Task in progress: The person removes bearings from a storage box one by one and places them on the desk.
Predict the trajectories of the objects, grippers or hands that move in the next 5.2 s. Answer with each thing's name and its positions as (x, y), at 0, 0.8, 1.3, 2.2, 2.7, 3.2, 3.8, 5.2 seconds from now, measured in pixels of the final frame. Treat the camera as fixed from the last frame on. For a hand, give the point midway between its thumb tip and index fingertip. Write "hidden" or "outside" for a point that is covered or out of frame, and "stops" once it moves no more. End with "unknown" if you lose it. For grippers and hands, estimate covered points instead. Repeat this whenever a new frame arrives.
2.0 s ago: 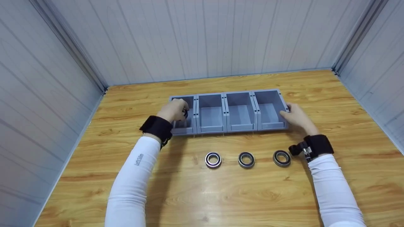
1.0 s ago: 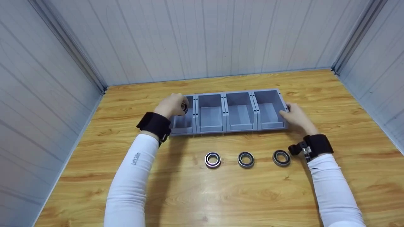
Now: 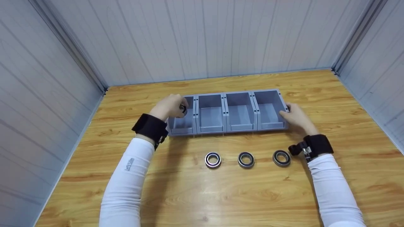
black and silver ring bearing: (182, 110) (179, 114) (178, 118) (177, 129) (178, 136) (180, 143) (179, 150) (182, 161)
left hand: (183, 110) (181, 115) (180, 120) (179, 132) (181, 138) (182, 145) (181, 153) (184, 163)

